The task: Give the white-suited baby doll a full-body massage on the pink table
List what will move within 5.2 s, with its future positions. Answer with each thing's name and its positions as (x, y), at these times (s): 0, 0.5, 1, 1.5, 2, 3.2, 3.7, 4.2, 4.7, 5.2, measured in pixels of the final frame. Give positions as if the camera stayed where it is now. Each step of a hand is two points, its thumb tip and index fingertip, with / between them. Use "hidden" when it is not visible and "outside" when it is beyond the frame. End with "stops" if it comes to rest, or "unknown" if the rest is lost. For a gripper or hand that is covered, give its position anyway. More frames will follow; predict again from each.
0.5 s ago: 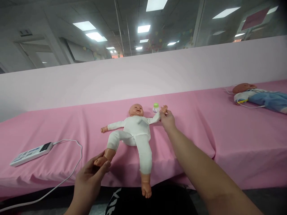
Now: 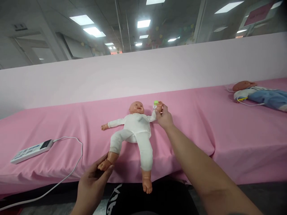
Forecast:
left hand: (112, 168)/(107, 157) (125, 136)/(122, 129) (114, 162)/(109, 153) (112, 162)/(107, 154) (128, 128)/(124, 125) (119, 142)/(115, 136) (121, 147)/(116, 140) (114, 177)/(110, 167) (126, 137)/(119, 129) (119, 156)/(113, 146)
right hand: (158, 110)/(163, 104) (142, 123)/(138, 118) (157, 112)/(159, 111) (154, 113)/(156, 112) (142, 124)/(140, 118) (145, 118)/(144, 111) (151, 113)/(150, 109) (161, 113)/(162, 111) (142, 124)/(138, 119) (156, 110)/(157, 108)

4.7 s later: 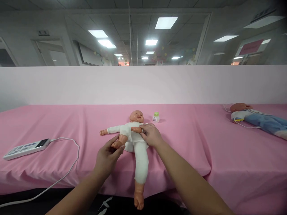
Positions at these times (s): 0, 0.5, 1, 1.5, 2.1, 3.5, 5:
left hand: (124, 145)/(119, 136) (115, 164)/(111, 153) (108, 175)/(105, 164) (128, 136)/(125, 132) (109, 176)/(106, 163) (109, 129)/(107, 127) unknown
right hand: (142, 133)/(138, 128) (156, 121)/(157, 119) (160, 124)/(162, 121) (143, 132)/(142, 126) (163, 123)/(165, 121) (140, 196)/(141, 173) (146, 186)/(146, 168)

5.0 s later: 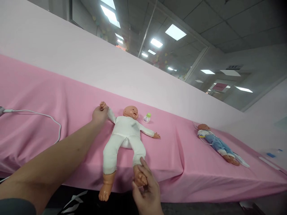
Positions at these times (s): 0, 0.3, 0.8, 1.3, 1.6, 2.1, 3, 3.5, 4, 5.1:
right hand: (134, 182)/(138, 166) (134, 140)/(138, 131) (138, 153)/(141, 143) (134, 181)/(135, 167) (135, 148)/(138, 137) (134, 152)/(137, 142) (139, 145)/(141, 136) (135, 148)/(137, 139) (131, 180)/(130, 167) (133, 182)/(134, 170)

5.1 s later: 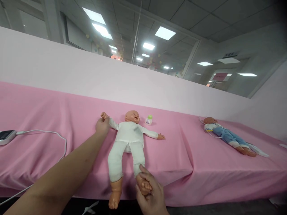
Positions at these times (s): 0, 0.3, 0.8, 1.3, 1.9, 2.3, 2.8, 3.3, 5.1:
left hand: (108, 117)/(108, 121) (122, 120)/(121, 121) (127, 128)/(127, 124) (111, 117)/(110, 121) (127, 127)/(128, 123) (123, 124)/(123, 121) (106, 120)/(102, 118) (109, 122)/(103, 118) (124, 127)/(120, 130)
right hand: (141, 187)/(141, 174) (142, 172)/(142, 162) (137, 147)/(139, 138) (142, 177)/(142, 166) (138, 156)/(138, 147) (137, 154)/(138, 146) (139, 191)/(135, 178) (129, 205)/(128, 189) (136, 128)/(135, 129)

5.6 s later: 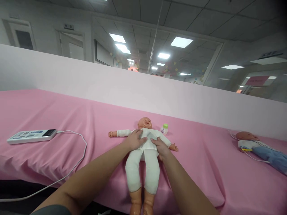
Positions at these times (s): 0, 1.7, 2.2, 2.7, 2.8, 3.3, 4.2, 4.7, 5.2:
white-suited baby doll: (145, 144) (142, 139) (141, 143) (142, 142) (144, 142) stops
right hand: (150, 138)/(153, 135) (156, 134)/(149, 129) (149, 140)/(151, 131) (148, 143)/(153, 140) (150, 143)/(154, 144) (150, 152)/(150, 143) (149, 146)/(147, 142) (149, 140)/(148, 135) (146, 138)/(145, 137)

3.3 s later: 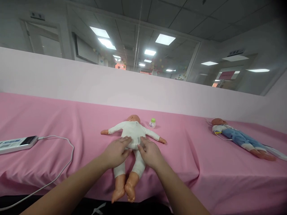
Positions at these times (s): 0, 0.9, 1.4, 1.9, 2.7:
left hand: (130, 149)/(133, 140) (135, 138)/(135, 137) (134, 132)/(133, 133) (135, 133)/(133, 133) (134, 131)/(133, 132)
right hand: (138, 146)/(139, 138) (137, 141)/(136, 137) (137, 136)/(137, 131) (135, 134)/(135, 133) (139, 133)/(137, 131)

